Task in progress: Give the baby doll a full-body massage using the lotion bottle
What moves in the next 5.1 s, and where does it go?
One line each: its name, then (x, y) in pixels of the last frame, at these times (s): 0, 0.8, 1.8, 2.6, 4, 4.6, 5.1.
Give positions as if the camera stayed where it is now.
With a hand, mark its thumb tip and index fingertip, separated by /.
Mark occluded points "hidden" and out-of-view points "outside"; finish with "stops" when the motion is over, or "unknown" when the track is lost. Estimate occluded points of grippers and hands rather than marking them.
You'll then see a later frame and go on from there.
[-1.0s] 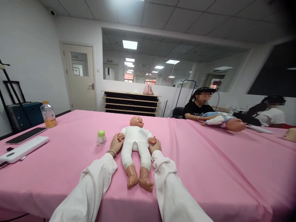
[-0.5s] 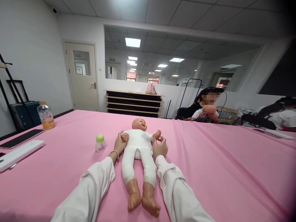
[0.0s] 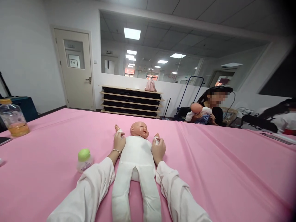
left hand: (123, 137)/(125, 134) (121, 139)/(112, 130) (112, 169)/(112, 157) (122, 135)/(116, 126) (124, 135)/(123, 129) (124, 142)/(114, 131) (121, 157)/(117, 145)
right hand: (156, 140)/(157, 139) (154, 143)/(162, 135) unknown

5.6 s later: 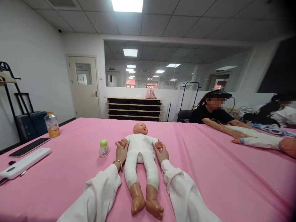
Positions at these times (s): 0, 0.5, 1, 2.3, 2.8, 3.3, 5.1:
left hand: (127, 144)/(121, 141) (130, 133)/(129, 131) (131, 134)/(131, 130) (129, 134)/(123, 129) (121, 137)/(110, 138) (127, 137)/(120, 130) (127, 138)/(120, 131)
right hand: (156, 147)/(159, 143) (159, 133)/(161, 133) (154, 135)/(155, 132) (153, 134)/(157, 130) (167, 140)/(173, 140) (156, 140)/(161, 133) unknown

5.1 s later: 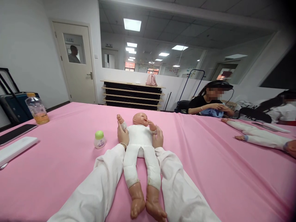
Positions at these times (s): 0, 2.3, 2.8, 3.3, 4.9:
left hand: (126, 129)/(118, 120) (121, 130)/(112, 125) (121, 130)/(112, 126) (125, 128)/(116, 120) (124, 127)/(116, 119)

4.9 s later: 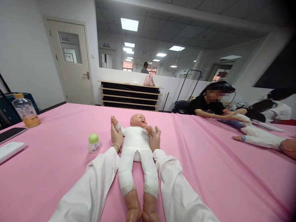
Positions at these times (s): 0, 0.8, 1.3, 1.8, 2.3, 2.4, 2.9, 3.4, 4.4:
left hand: (120, 129)/(112, 121) (118, 129)/(107, 124) (126, 131)/(132, 124) (119, 130)/(111, 122) (121, 130)/(114, 121) (125, 130)/(123, 120) (128, 132)/(133, 125) (118, 130)/(106, 126) (126, 131)/(130, 123)
right hand: (151, 132)/(152, 126) (164, 134)/(167, 129) (147, 135)/(140, 129) (154, 134)/(159, 129) (155, 133)/(162, 127) (149, 133)/(149, 125) (145, 134)/(141, 128) (155, 130)/(158, 127) (146, 133)/(142, 128)

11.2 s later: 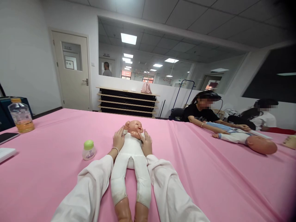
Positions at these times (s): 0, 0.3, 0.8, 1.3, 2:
left hand: (123, 135)/(123, 126) (123, 136)/(129, 128) (122, 134)/(122, 126) (113, 133)/(105, 129) (126, 136)/(131, 131)
right hand: (143, 140)/(140, 132) (140, 140)/(137, 134) (146, 139)/(149, 131) (159, 141)/(168, 139) (140, 141)/(136, 135)

